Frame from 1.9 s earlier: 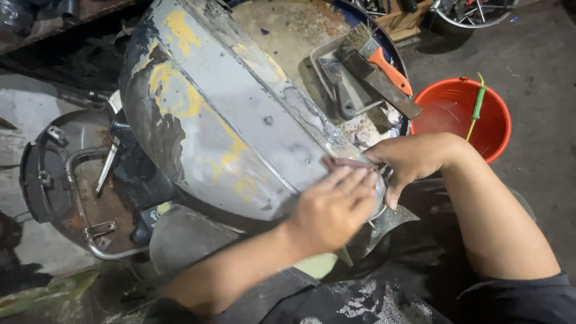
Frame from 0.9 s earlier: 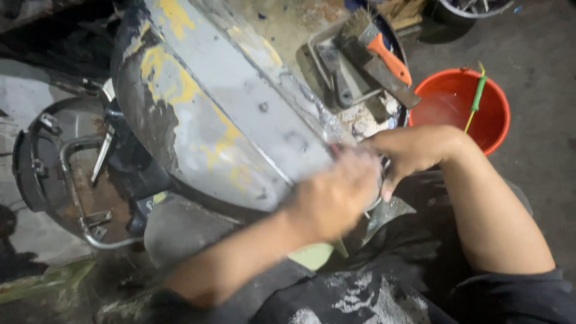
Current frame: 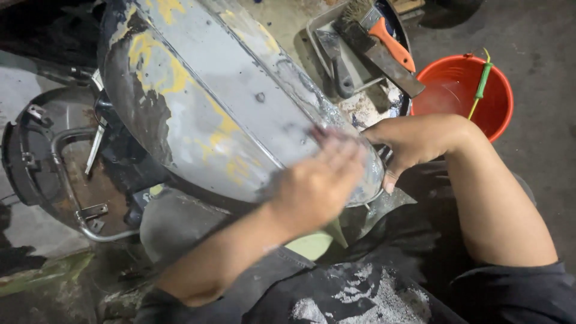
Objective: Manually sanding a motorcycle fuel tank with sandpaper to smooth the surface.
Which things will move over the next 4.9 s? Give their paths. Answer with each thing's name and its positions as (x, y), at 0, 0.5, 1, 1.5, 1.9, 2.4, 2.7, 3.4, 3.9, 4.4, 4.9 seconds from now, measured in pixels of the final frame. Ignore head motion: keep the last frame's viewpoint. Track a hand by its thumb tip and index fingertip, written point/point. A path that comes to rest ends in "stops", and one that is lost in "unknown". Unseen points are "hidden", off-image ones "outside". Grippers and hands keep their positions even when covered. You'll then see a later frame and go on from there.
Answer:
folded maroon sandpaper: (331, 138) (337, 146) (351, 164) (320, 138) (346, 163) (335, 160) (336, 164) (328, 162) (351, 167) (321, 132) (332, 138)
left hand: (355, 169)/(367, 159) (354, 172)/(363, 169) (375, 194)/(373, 192) (353, 169)/(354, 155) (366, 192)/(369, 194) (363, 187)/(364, 181) (361, 195)/(364, 191) (356, 189)/(355, 185) (373, 195)/(375, 196) (351, 164)/(358, 153) (348, 169)/(365, 166)
right hand: (388, 198)/(356, 164) (387, 200)/(357, 165) (390, 200)/(360, 167) (388, 196)/(366, 163) (391, 198)/(386, 166) (389, 197)/(390, 160) (387, 196)/(391, 156) (390, 198)/(378, 172) (393, 194)/(381, 171) (392, 196)/(366, 169) (393, 197)/(361, 166)

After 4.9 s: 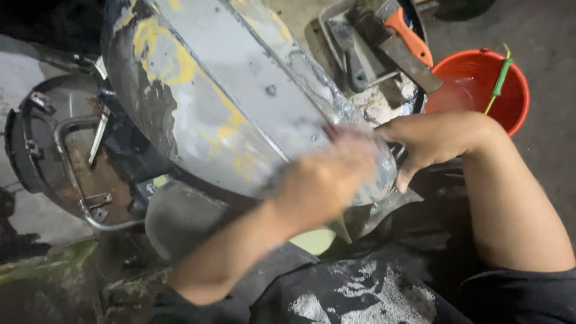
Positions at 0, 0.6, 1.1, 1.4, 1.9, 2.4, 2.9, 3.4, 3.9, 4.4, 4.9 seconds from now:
folded maroon sandpaper: (344, 134) (347, 135) (365, 139) (362, 140) (325, 105) (354, 141) (351, 138) (346, 117) (362, 147) (334, 116) (320, 110)
left hand: (359, 167)/(377, 164) (371, 166)/(386, 157) (390, 173)/(398, 164) (382, 177)/(393, 167) (349, 142)/(358, 140) (373, 175)/(386, 169) (372, 176)/(381, 169) (382, 145)/(382, 137) (386, 187)/(412, 166) (361, 152)/(382, 130) (348, 144)/(359, 113)
right hand: (404, 196)/(370, 163) (404, 200)/(359, 161) (405, 194)/(374, 170) (405, 194)/(378, 171) (402, 194)/(381, 170) (405, 194)/(382, 170) (402, 196)/(367, 170) (404, 193)/(392, 162) (392, 184)/(394, 179) (406, 194)/(363, 151) (402, 196)/(388, 162)

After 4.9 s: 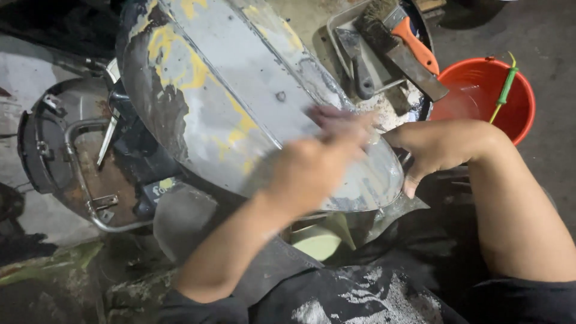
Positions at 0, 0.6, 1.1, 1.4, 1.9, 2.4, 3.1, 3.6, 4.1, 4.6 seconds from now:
folded maroon sandpaper: (329, 116) (284, 75) (312, 99) (352, 128) (289, 62) (260, 33) (307, 76) (359, 101) (367, 113) (364, 114)
left hand: (357, 149)/(368, 120) (322, 98)/(326, 54) (341, 122)/(358, 84) (365, 158)/(397, 142) (309, 99)/(324, 82) (282, 52)/(287, 60) (286, 80)/(305, 78) (377, 183)/(374, 149) (384, 156)/(354, 159) (388, 162)/(374, 110)
right hand: (409, 202)/(395, 168) (407, 203)/(391, 173) (407, 201)/(390, 172) (410, 201)/(388, 168) (409, 201)/(381, 171) (407, 197)/(376, 171) (409, 199)/(378, 171) (410, 199)/(377, 163) (409, 200)/(397, 173) (408, 199)/(393, 171)

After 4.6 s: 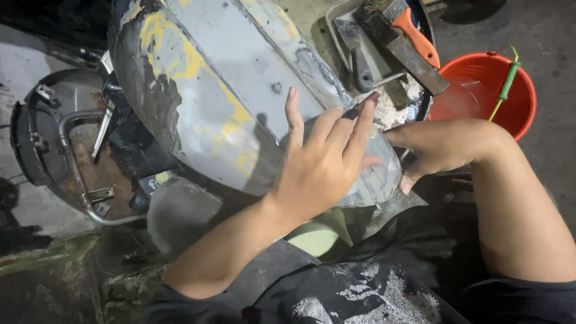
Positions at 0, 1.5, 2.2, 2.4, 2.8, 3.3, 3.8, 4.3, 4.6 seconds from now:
folded maroon sandpaper: (362, 107) (350, 141) (363, 133) (367, 131) (359, 138) (345, 150) (388, 72) (372, 48) (371, 47)
left hand: (385, 157)/(372, 103) (363, 155)/(371, 141) (387, 184)/(398, 173) (358, 140)/(366, 128) (366, 170)/(381, 160) (350, 156)/(345, 125) (302, 125)/(284, 92) (256, 132)/(241, 104) (249, 131)/(238, 106)
right hand: (405, 195)/(391, 166) (401, 194)/(368, 149) (402, 190)/(369, 165) (402, 195)/(379, 165) (394, 200)/(371, 162) (397, 162)/(382, 105) (396, 73)/(411, 59) (397, 69)/(382, 46) (373, 50)/(379, 54)

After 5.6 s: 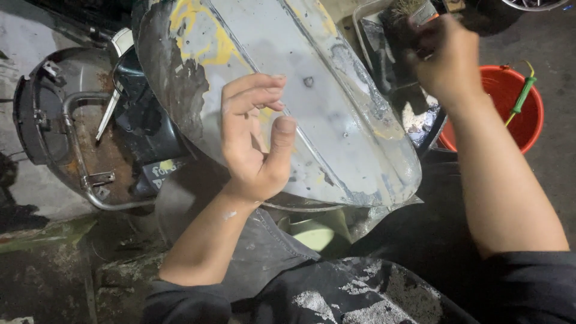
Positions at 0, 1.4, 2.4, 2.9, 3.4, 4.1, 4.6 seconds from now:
folded maroon sandpaper: (425, 41) (339, 90) (339, 94) (348, 104) (367, 132) (381, 145) (382, 154)
left hand: (285, 118)/(277, 96) (356, 136)/(358, 116) (331, 106)/(338, 75) (343, 103)/(366, 105) (394, 156)/(402, 168) (415, 187)/(401, 185) (420, 201)/(404, 193)
right hand: (408, 54)/(421, 34) (363, 121)/(353, 124) (408, 204)/(368, 128) (407, 204)/(365, 132) (408, 206)/(367, 128) (415, 210)/(368, 138) (416, 208)/(374, 137)

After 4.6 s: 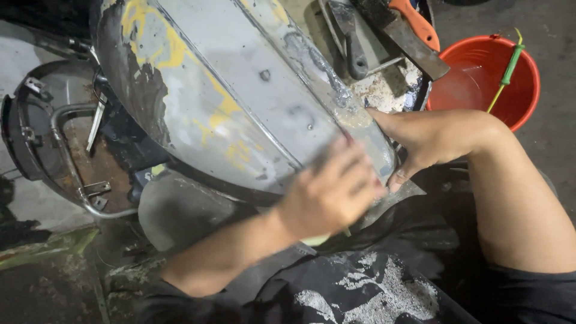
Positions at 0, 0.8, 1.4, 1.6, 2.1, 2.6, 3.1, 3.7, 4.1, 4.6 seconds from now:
folded maroon sandpaper: (351, 144) (331, 137) (331, 139) (345, 151) (331, 147) (350, 162) (326, 145) (329, 139) (320, 133) (349, 145)
left hand: (393, 190)/(375, 182) (364, 161)/(347, 153) (375, 168)/(353, 175) (387, 188)/(369, 189) (360, 155)/(342, 153) (383, 194)/(366, 202) (356, 154)/(337, 154) (357, 138)/(338, 150) (352, 137)/(334, 137) (386, 183)/(366, 189)
right hand: (394, 196)/(348, 125) (390, 196)/(341, 121) (391, 197)/(344, 120) (393, 195)/(351, 121) (391, 196)/(349, 115) (392, 195)/(343, 123) (392, 196)/(343, 121) (392, 194)/(347, 109) (391, 195)/(345, 112) (394, 194)/(346, 126)

